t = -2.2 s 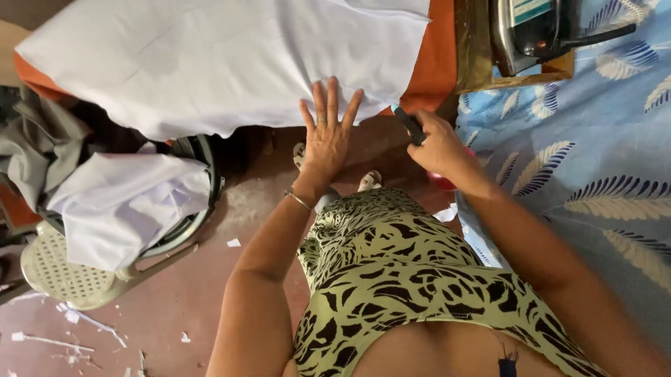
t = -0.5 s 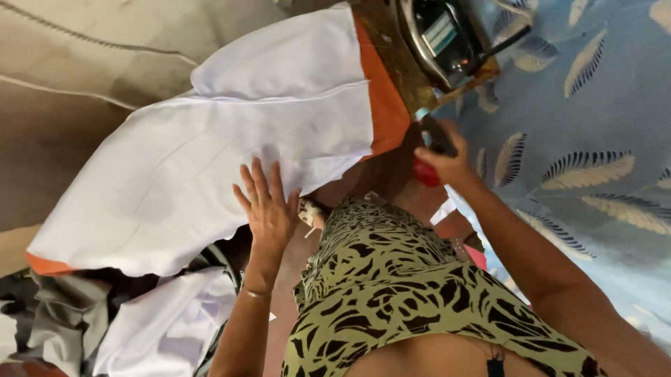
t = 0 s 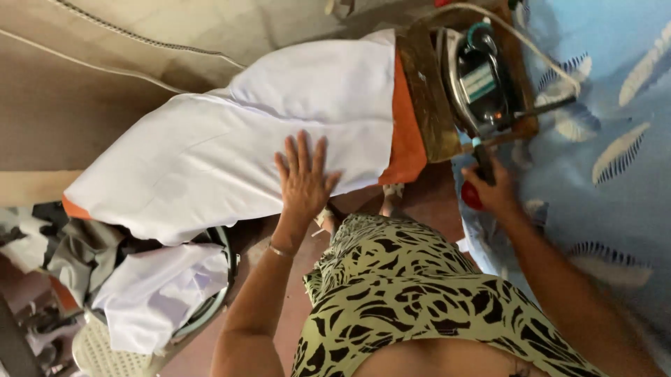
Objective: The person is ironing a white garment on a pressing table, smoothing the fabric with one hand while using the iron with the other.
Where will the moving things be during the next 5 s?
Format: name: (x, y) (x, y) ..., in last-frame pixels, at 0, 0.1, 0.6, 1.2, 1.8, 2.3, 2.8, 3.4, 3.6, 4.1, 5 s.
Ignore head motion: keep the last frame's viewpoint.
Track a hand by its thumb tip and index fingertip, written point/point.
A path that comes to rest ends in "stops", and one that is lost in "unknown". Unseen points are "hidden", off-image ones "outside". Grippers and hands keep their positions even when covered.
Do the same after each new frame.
white garment with pocket and seam: (257, 141) (253, 145) (264, 143) (254, 155) (244, 150) (238, 155) (247, 149) (233, 149) (247, 162) stops
red spray bottle with black trigger head: (477, 179) (479, 180) (481, 182) (473, 171) (468, 180) (453, 170) (472, 169) (467, 166) stops
black and chrome iron with teal dial: (480, 82) (480, 82) (480, 82) (480, 82) (480, 82) (480, 82) (480, 82) (480, 82) (480, 82) (503, 53) (420, 120)
left hand: (343, 172)/(323, 138) (345, 193)/(327, 157) (297, 178)/(276, 158) (202, 180)/(163, 179) (295, 147)/(264, 123) (298, 145)/(267, 121) (315, 135)/(287, 105) (256, 80)/(220, 69) (314, 132)/(310, 122) (385, 182)/(347, 155) (373, 170)/(365, 148)
right hand: (460, 172)/(473, 167) (461, 172)/(474, 168) (466, 178)/(475, 169) (459, 161)/(468, 141) (452, 171)/(452, 150) (436, 163)/(444, 138) (458, 158)/(478, 138) (507, 152)/(513, 133) (523, 69)/(531, 54) (504, 32)/(511, 49) (412, 128)/(449, 117)

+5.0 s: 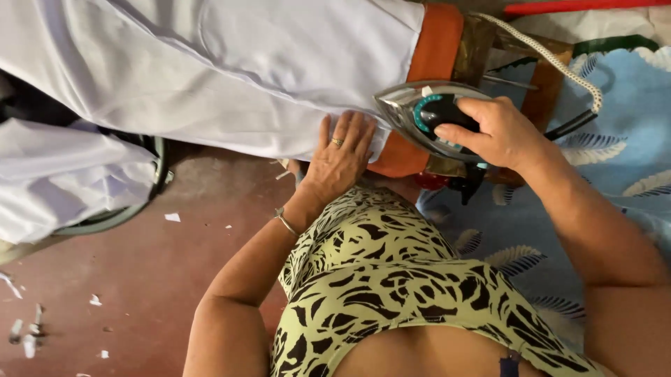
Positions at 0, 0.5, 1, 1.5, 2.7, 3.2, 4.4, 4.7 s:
black and chrome iron with teal dial: (442, 121) (451, 127) (436, 135) (397, 129) (375, 121) (376, 122) (379, 126) (381, 127)
left hand: (371, 150)/(375, 123) (374, 146)/(371, 124) (357, 139)/(358, 117) (329, 125)/(317, 100) (278, 87)/(282, 77) (273, 77)/(277, 83) (284, 108)/(290, 86) (283, 117)/(291, 87)
right hand: (438, 129)/(479, 136) (444, 138)/(483, 139) (429, 145)/(464, 140) (384, 132)/(419, 133) (367, 126)/(397, 126) (369, 126)/(398, 128) (373, 131)/(393, 132) (375, 130)/(383, 123)

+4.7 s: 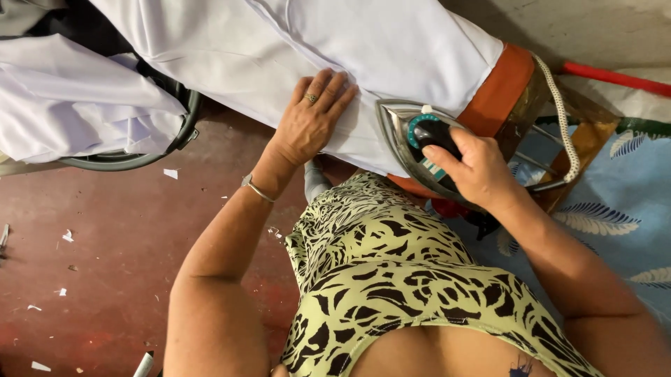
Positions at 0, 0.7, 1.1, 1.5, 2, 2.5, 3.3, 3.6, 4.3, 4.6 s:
black and chrome iron with teal dial: (432, 147) (418, 134) (409, 135) (410, 134) (419, 136) (390, 120) (364, 99) (330, 69) (458, 136) (559, 140)
left hand: (337, 110)/(355, 84) (335, 109)/(348, 80) (333, 103)/(338, 77) (333, 102)/(342, 73) (335, 102)/(342, 71) (321, 89)/(333, 63) (284, 55)/(280, 23) (260, 42)/(270, 11) (338, 62)/(281, 20) (338, 68)/(271, 16)
right hand: (429, 149)/(434, 144) (412, 134)/(429, 140) (398, 132)/(426, 140) (407, 136)/(419, 136) (420, 127)/(441, 146) (386, 114)/(402, 112) (357, 97)/(370, 96) (316, 53)/(336, 48) (456, 127)/(462, 131) (573, 122)/(577, 152)

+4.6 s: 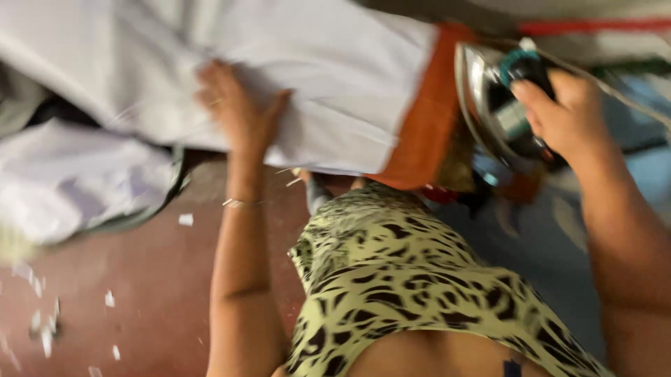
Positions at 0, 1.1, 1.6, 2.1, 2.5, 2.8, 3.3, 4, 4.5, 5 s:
red spray bottle with black trigger head: (459, 192) (458, 200) (486, 202) (439, 162) (406, 167) (369, 164) (364, 163) (360, 164) (359, 165) (438, 203)
black and chrome iron with teal dial: (508, 107) (524, 135) stops
left hand: (291, 92)/(219, 62) (290, 92)/(220, 68) (280, 89)/(233, 70) (280, 88)/(233, 68) (280, 90)/(232, 69) (282, 90)/(235, 70) (282, 91)/(236, 70) (280, 90)/(237, 70) (280, 90)/(235, 70) (290, 105)/(219, 71)
right hand: (518, 86)/(532, 114) (456, 217)/(476, 202) (502, 211)/(505, 222) (440, 165)/(447, 131) (382, 165)/(353, 140) (345, 152)/(325, 132) (342, 151)/(321, 127) (337, 153)/(316, 124) (340, 154)/(319, 126) (421, 191)/(429, 164)

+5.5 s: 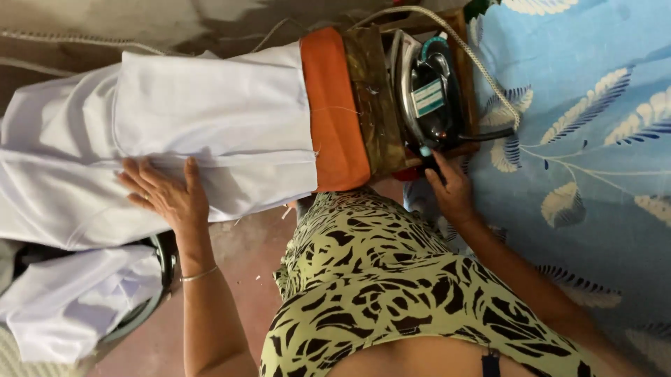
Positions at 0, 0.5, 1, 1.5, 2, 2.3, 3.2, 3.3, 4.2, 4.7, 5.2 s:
white garment with pocket and seam: (142, 147) (142, 147) (142, 147) (142, 147) (147, 165) (149, 162) (174, 152) (181, 152) (180, 143) stops
black and chrome iron with teal dial: (430, 96) (431, 100) (334, 162) (209, 190) (186, 188) (146, 192) (181, 192) (149, 191) (168, 200) (174, 191) (171, 191)
left hand: (198, 159)/(144, 158) (192, 163)/(145, 162) (170, 180)/(149, 158) (162, 185)/(142, 162) (127, 187)/(98, 164) (125, 184)/(92, 159) (38, 199)/outside (30, 201)/outside (110, 185)/(112, 167) (111, 174)/(107, 155) (111, 171)/(106, 152)
right hand: (429, 168)/(432, 150) (440, 70)/(431, 82) (354, 150)/(387, 161) (200, 178)/(234, 177) (177, 186)/(203, 181) (133, 189)/(172, 183) (178, 188)/(208, 187) (141, 185)/(175, 183) (154, 193)/(191, 190) (153, 185)/(186, 181) (149, 184)/(187, 179)

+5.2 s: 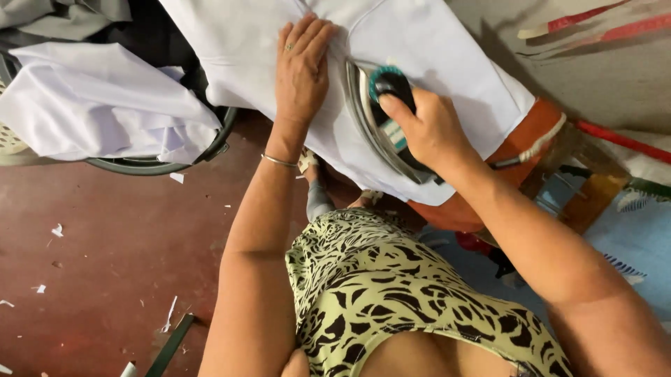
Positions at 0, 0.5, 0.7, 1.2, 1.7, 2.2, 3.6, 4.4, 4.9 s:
white garment with pocket and seam: (344, 58) (344, 58) (344, 58) (344, 58) (344, 58) (344, 58) (348, 77) (358, 89) (358, 89)
black and chrome iron with teal dial: (390, 119) (410, 152) (384, 124) (410, 155) (385, 121) (366, 96) (435, 180) (507, 215) (473, 197)
left hand: (323, 45)/(335, 25) (310, 57)/(324, 21) (309, 50)/(320, 17) (331, 56)/(320, 22) (329, 49)/(326, 17) (273, 18)/(288, 0) (268, 28)/(268, 28) (397, 146)/(412, 130) (402, 154)/(409, 140)
right hand: (385, 98)/(394, 117) (407, 142)/(420, 159) (379, 102)/(385, 119) (407, 141)/(419, 160) (381, 102)/(394, 120) (357, 75)/(376, 101) (432, 180)/(447, 192) (515, 214)/(523, 237) (467, 198)/(492, 216)

